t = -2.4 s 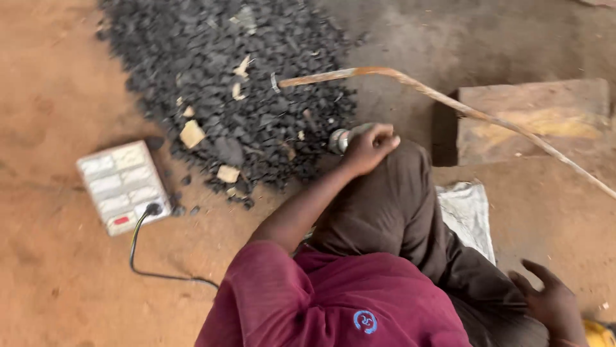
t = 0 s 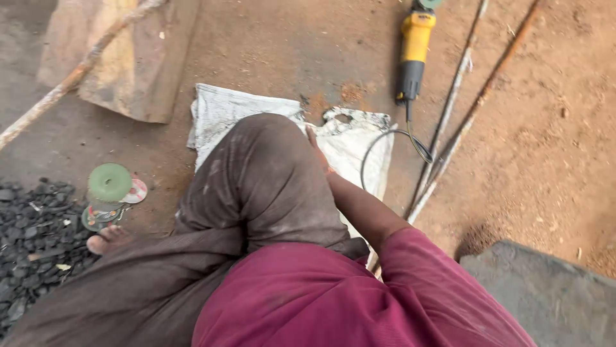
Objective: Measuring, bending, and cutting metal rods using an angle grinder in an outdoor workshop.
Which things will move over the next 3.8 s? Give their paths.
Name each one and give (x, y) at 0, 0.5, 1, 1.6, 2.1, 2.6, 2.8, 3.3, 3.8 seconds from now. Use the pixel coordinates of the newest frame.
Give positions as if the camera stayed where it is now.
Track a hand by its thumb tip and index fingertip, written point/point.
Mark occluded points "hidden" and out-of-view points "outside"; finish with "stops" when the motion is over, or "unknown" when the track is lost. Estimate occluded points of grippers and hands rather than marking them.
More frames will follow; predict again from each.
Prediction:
white and blue measuring tape: hidden hidden hidden outside hidden hidden hidden (141, 269) (100, 265)
right hand: (287, 161)/(281, 141) (295, 168)/(289, 141) (325, 176)/(318, 163) (286, 140)/(291, 104) (397, 130)/(418, 103) (311, 178)/(295, 158) (278, 165)/(254, 153) (249, 108)/(216, 94) unknown

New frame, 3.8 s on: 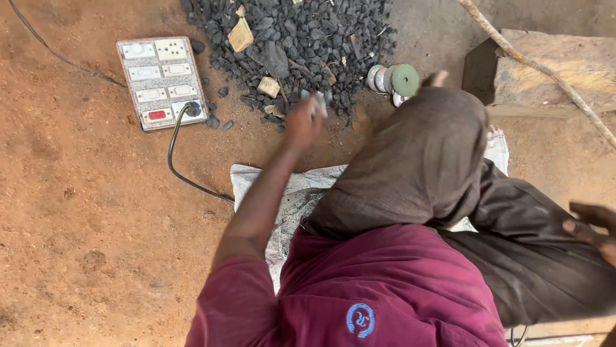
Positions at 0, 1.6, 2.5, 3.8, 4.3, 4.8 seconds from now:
long bent rusty metal rod with hooked end: (558, 80) (558, 80) (584, 81) (593, 104) (576, 99) (575, 77)
white and blue measuring tape: (318, 104) (413, 113) (349, 36) (353, 44) (347, 39) (354, 54)
left hand: (321, 111)/(322, 105) (370, 14)/(367, 20) (307, 25)/(301, 30) (288, 32)/(283, 33) (269, 25)/(266, 28) outside

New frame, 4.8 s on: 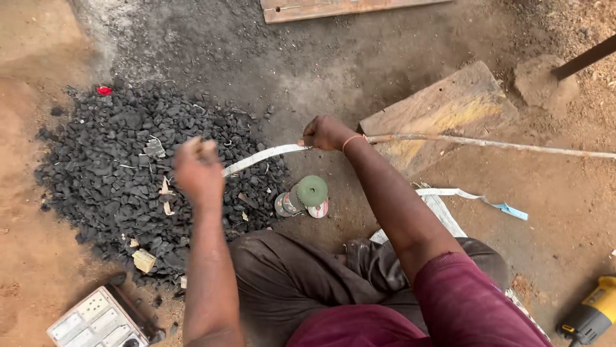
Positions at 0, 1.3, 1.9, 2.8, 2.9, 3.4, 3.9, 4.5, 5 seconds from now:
long bent rusty metal rod with hooked end: (472, 142) (476, 151) (457, 148) (459, 153) (462, 154) (459, 155) (454, 154) (467, 145) (475, 147)
white and blue measuring tape: (284, 149) (321, 155) (286, 160) (322, 156) (324, 157) (330, 156) (341, 152) (356, 143) (360, 148)
left hand: (209, 144)/(200, 140) (236, 162)/(227, 176) (234, 162)/(227, 175) (303, 157)/(299, 160) (304, 157)/(299, 160) (300, 156)/(305, 153) (298, 157)/(302, 156) (295, 157)/(295, 155) (285, 162)/(286, 158)
right hand: (299, 144)/(311, 142) (391, 146)/(395, 141) (310, 155)/(309, 153) (339, 151)/(338, 150) (344, 150)/(342, 148) (348, 153)/(346, 147) (384, 152)/(384, 148) (407, 147)/(407, 141) (420, 150)/(423, 144)

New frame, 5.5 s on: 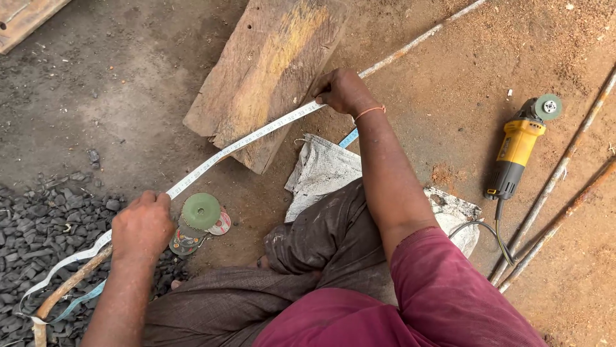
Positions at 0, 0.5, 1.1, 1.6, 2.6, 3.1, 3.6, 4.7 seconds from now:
long bent rusty metal rod with hooked end: (322, 97) (329, 96) (332, 96) (303, 113) (302, 111) (297, 106) (300, 94) (291, 87)
white and blue measuring tape: (245, 141) (250, 141) (248, 143) (228, 154) (293, 126) (306, 152) (294, 188) (294, 188)
left hand: (162, 216)/(162, 206) (161, 218)/(161, 209) (181, 205)/(158, 199) (134, 227)/(120, 232) (288, 119)/(271, 118) (280, 111)/(273, 109) (281, 95)/(275, 92) (276, 88)/(272, 91)
right hand: (318, 101)/(316, 94) (326, 98)/(323, 93) (333, 97)/(332, 92) (303, 116)/(318, 99) (309, 122)/(316, 108) (461, 237)/(458, 233) unknown

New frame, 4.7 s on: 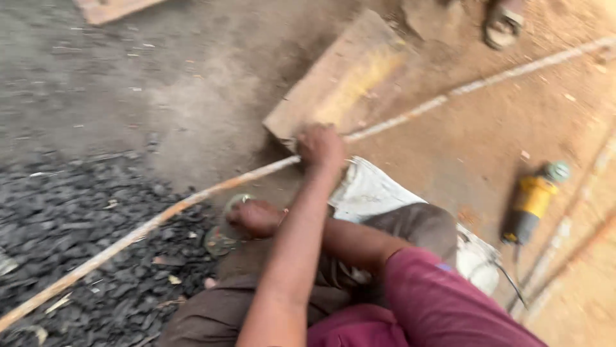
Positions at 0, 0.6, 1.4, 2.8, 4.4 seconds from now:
long bent rusty metal rod with hooked end: (351, 138) (330, 141) (326, 141) (356, 143) (376, 130)
left hand: (339, 137)/(333, 138) (337, 145)/(328, 141) (332, 145)/(327, 141) (176, 209)/(162, 217) (189, 212)/(170, 214)
right hand: (246, 223)/(243, 218) (350, 141)/(349, 135) (349, 149)/(348, 148) (385, 127)/(386, 132) (456, 209)/(479, 196)

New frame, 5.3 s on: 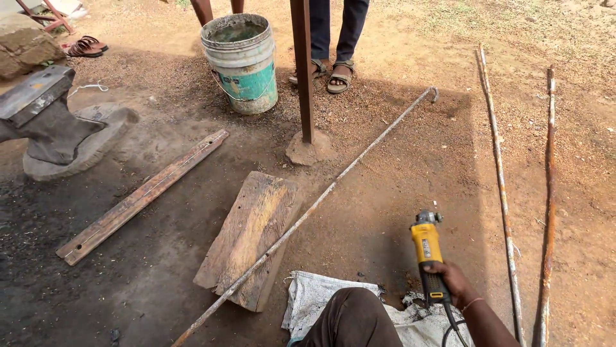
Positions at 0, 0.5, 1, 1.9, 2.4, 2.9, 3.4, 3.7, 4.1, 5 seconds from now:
long bent rusty metal rod with hooked end: (298, 222) (298, 222) (298, 222) (298, 222) (279, 256) (285, 246) (290, 245) stops
yellow and black angle grinder: (428, 251) (319, 260) (322, 263) (364, 260) (355, 256) (340, 262) (332, 255) (332, 252) (331, 252) (329, 248)
right hand: (425, 266)/(425, 264) (350, 312)/(351, 271) (351, 326)/(353, 310) (357, 273)/(356, 261) (352, 271)/(354, 245) (338, 272)/(343, 248) (333, 270)/(342, 243) (333, 270)/(341, 243) stops

